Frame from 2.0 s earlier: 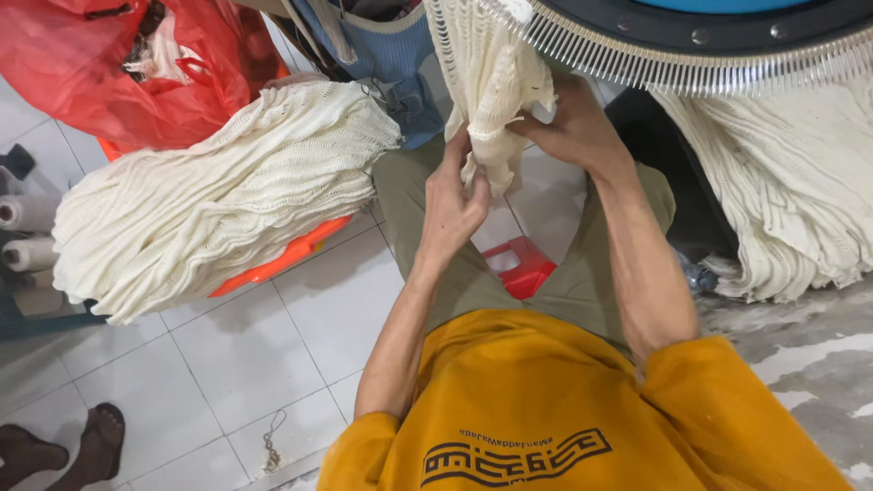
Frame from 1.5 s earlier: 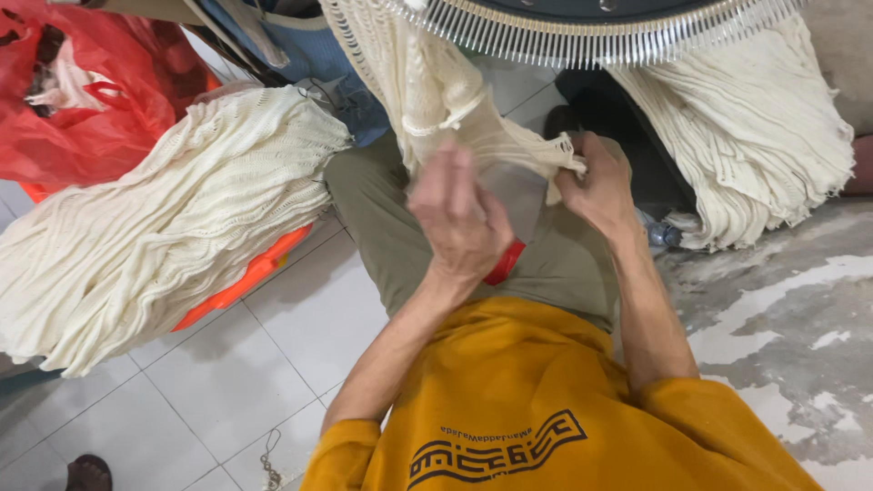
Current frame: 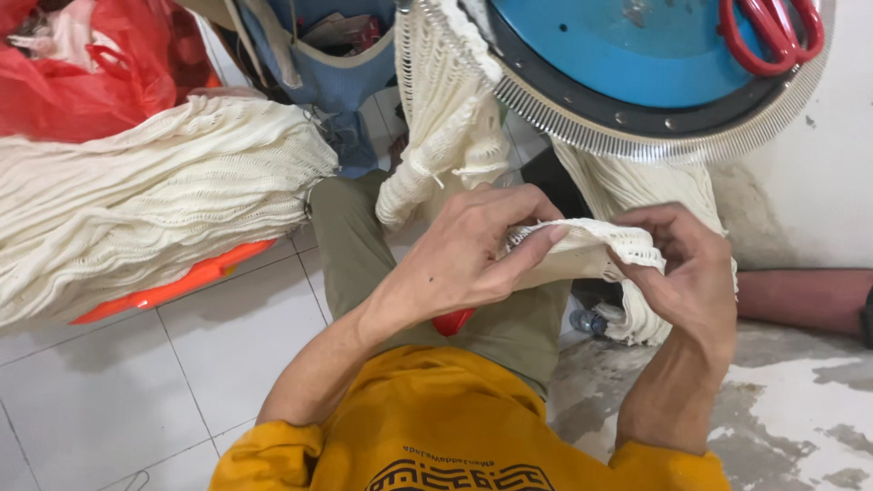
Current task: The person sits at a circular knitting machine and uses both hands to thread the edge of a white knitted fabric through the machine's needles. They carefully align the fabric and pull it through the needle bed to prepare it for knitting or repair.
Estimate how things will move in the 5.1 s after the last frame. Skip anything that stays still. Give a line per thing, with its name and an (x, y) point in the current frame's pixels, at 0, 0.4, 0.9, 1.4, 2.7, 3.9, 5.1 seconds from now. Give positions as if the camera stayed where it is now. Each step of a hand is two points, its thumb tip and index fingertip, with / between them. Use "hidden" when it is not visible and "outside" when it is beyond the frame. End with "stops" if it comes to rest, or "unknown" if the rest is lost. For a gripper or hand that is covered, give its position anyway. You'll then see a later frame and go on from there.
white knitted fabric piece: (525, 225) (536, 239) (570, 227) (566, 236) (583, 223) (566, 216) (548, 213)
left hand: (556, 226)/(554, 229) (557, 216)/(548, 214) (528, 183)/(529, 191) (518, 194)/(528, 197) (550, 158)/(551, 174) (546, 143)/(549, 166) (548, 141)/(535, 146)
right hand: (607, 253)/(622, 228) (648, 236)/(653, 249) (767, 174)/(777, 177) (833, 196)/(829, 200) outside (737, 240)/(738, 236) (719, 205)/(686, 223)

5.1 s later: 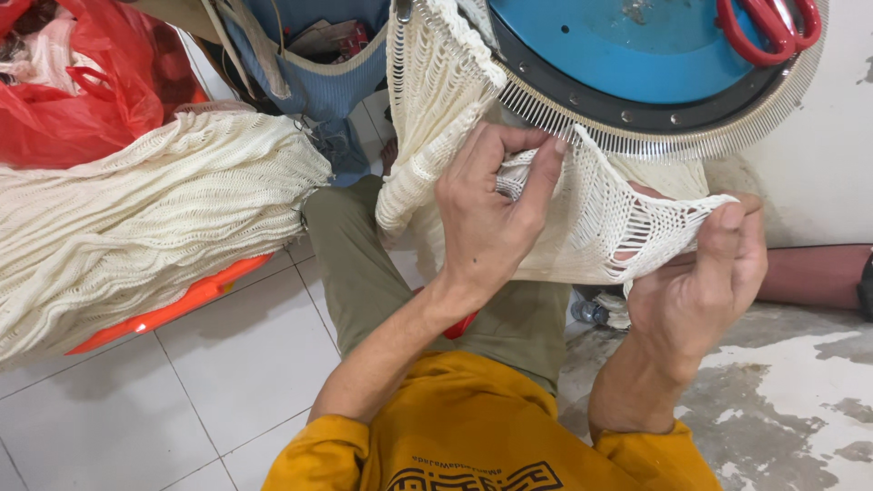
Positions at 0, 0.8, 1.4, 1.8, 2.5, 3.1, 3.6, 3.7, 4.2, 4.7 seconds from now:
white knitted fabric piece: (559, 218) (558, 215) (563, 214) (565, 212) (572, 202) (579, 196) (580, 193) (580, 194) (591, 192) (582, 195)
left hand: (558, 147)/(543, 152) (551, 138)/(534, 144) (551, 128)/(574, 122) (550, 124)/(579, 118) (574, 118)/(600, 100) (587, 109)/(601, 105) (585, 111)/(601, 105) (584, 109)/(603, 101) (612, 119)/(615, 117) (585, 111)/(614, 118)
right hand: (734, 203)/(699, 220) (709, 191)/(666, 189) (706, 174)/(675, 146) (697, 165)/(670, 126) (691, 158)/(673, 113) (707, 166)/(682, 127) (710, 173)/(683, 145) (708, 172)/(685, 135) (717, 176)/(681, 200) (738, 184)/(703, 153)

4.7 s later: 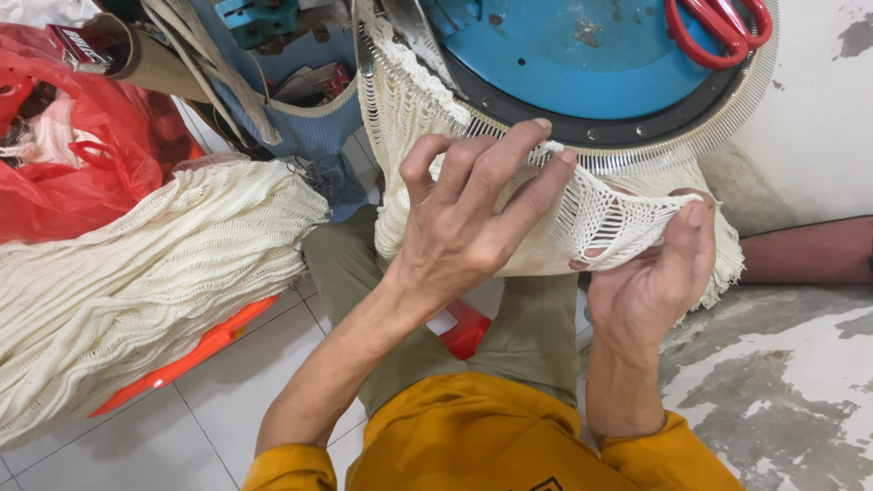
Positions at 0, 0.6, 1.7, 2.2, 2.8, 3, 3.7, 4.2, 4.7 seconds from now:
left hand: (539, 154)/(566, 158) (524, 151)/(567, 152) (539, 149)/(563, 155) (527, 152)/(564, 157) (547, 152)/(562, 156) (542, 151)/(561, 151) (548, 149)/(564, 146) (567, 162)/(569, 147) (554, 156)/(570, 153)
right hand: (698, 205)/(664, 175) (685, 198)/(657, 178) (689, 200)/(649, 188) (692, 196)/(652, 154) (676, 198)/(648, 172) (677, 192)/(638, 186) (673, 188)/(636, 178) (675, 188)/(634, 172) (676, 195)/(641, 174)

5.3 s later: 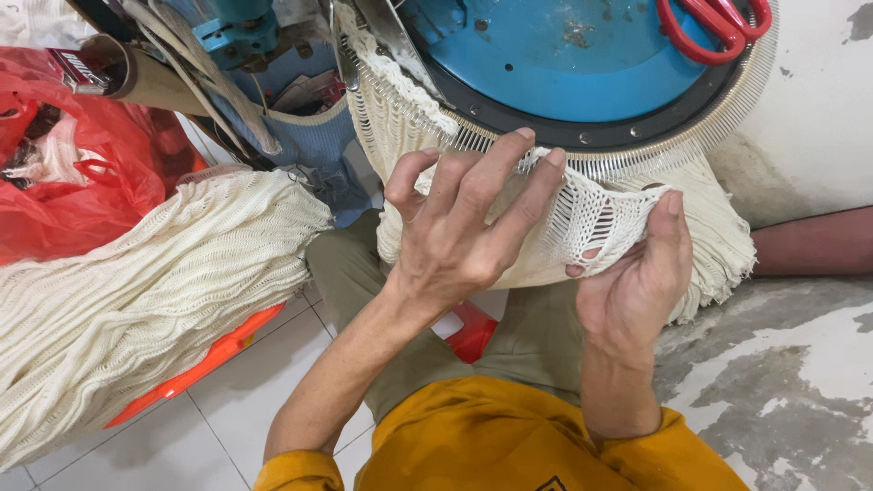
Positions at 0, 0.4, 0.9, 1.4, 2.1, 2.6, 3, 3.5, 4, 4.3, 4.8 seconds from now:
left hand: (545, 163)/(558, 163) (551, 162)/(557, 158) (547, 161)/(558, 152) (570, 182)/(559, 151) (562, 165)/(571, 158) (557, 166)/(563, 161) (559, 170)/(564, 167) (559, 166)/(561, 161) (562, 166)/(566, 153) (576, 182)/(567, 147) (545, 179)/(567, 176)
right hand: (676, 196)/(638, 169) (670, 194)/(631, 179) (664, 195)/(635, 173) (664, 190)/(633, 174) (650, 184)/(638, 228) (662, 195)/(645, 216) (661, 198)/(638, 221) (664, 198)/(644, 213) (667, 195)/(649, 225) (666, 193)/(651, 225) (663, 201)/(648, 224)

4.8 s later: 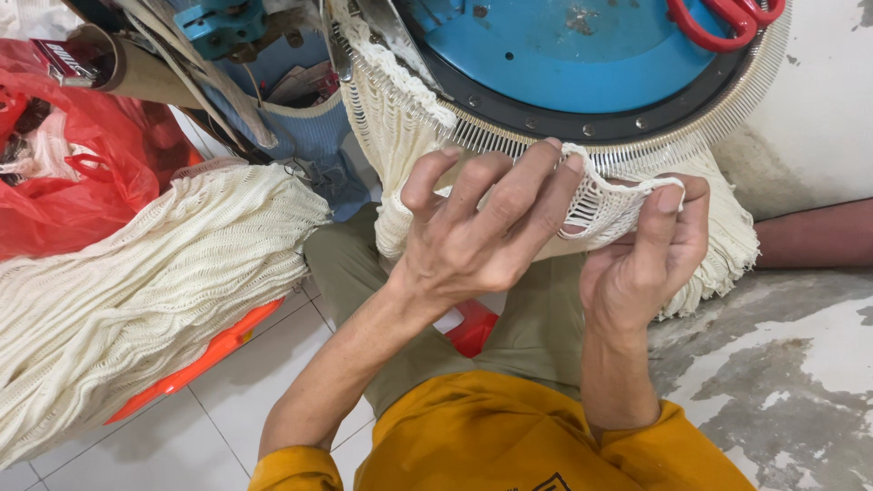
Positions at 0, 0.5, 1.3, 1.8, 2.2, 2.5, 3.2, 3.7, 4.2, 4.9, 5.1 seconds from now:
white knitted fabric piece: (559, 229) (558, 229) (570, 229) (571, 232) (582, 232) (574, 225) stops
left hand: (549, 169)/(572, 166) (567, 162)/(568, 162) (578, 174)/(590, 162) (607, 178)/(595, 165) (595, 176)/(606, 172) (594, 175)/(605, 171) (605, 172)/(608, 165) (589, 167)/(608, 166) (595, 173)/(608, 166) (604, 176)/(606, 164) (607, 178)/(606, 166)
right hand: (671, 192)/(655, 216) (668, 189)/(651, 212) (676, 192)/(663, 212) (683, 198)/(669, 215) (683, 196)/(673, 209) (689, 202)/(680, 212) (677, 200)/(680, 208) (678, 198)/(679, 205) (670, 215)/(674, 218) (672, 207)/(676, 214) (669, 201)/(674, 210)

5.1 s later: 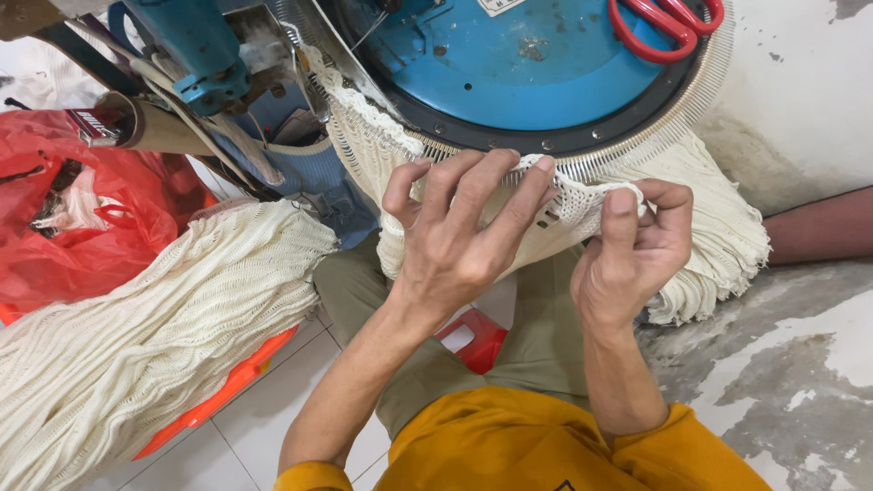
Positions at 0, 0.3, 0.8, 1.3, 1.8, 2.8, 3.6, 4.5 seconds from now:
white knitted fabric piece: (533, 228) (545, 231) (543, 230) (539, 230) (543, 225) (560, 223) (559, 220) (554, 241)
left hand: (553, 178)/(548, 167) (549, 181)/(561, 174) (556, 181)/(562, 170) (560, 183)/(558, 168) (567, 181)/(564, 162) (569, 184)/(572, 169) (577, 180)/(570, 164) (564, 176)/(577, 169)
right hand: (623, 195)/(633, 204) (614, 185)/(631, 195) (606, 194)/(626, 198) (612, 195)/(628, 203) (612, 185)/(627, 192) (606, 183)/(625, 190) (602, 182)/(620, 191) (630, 193)/(633, 203)

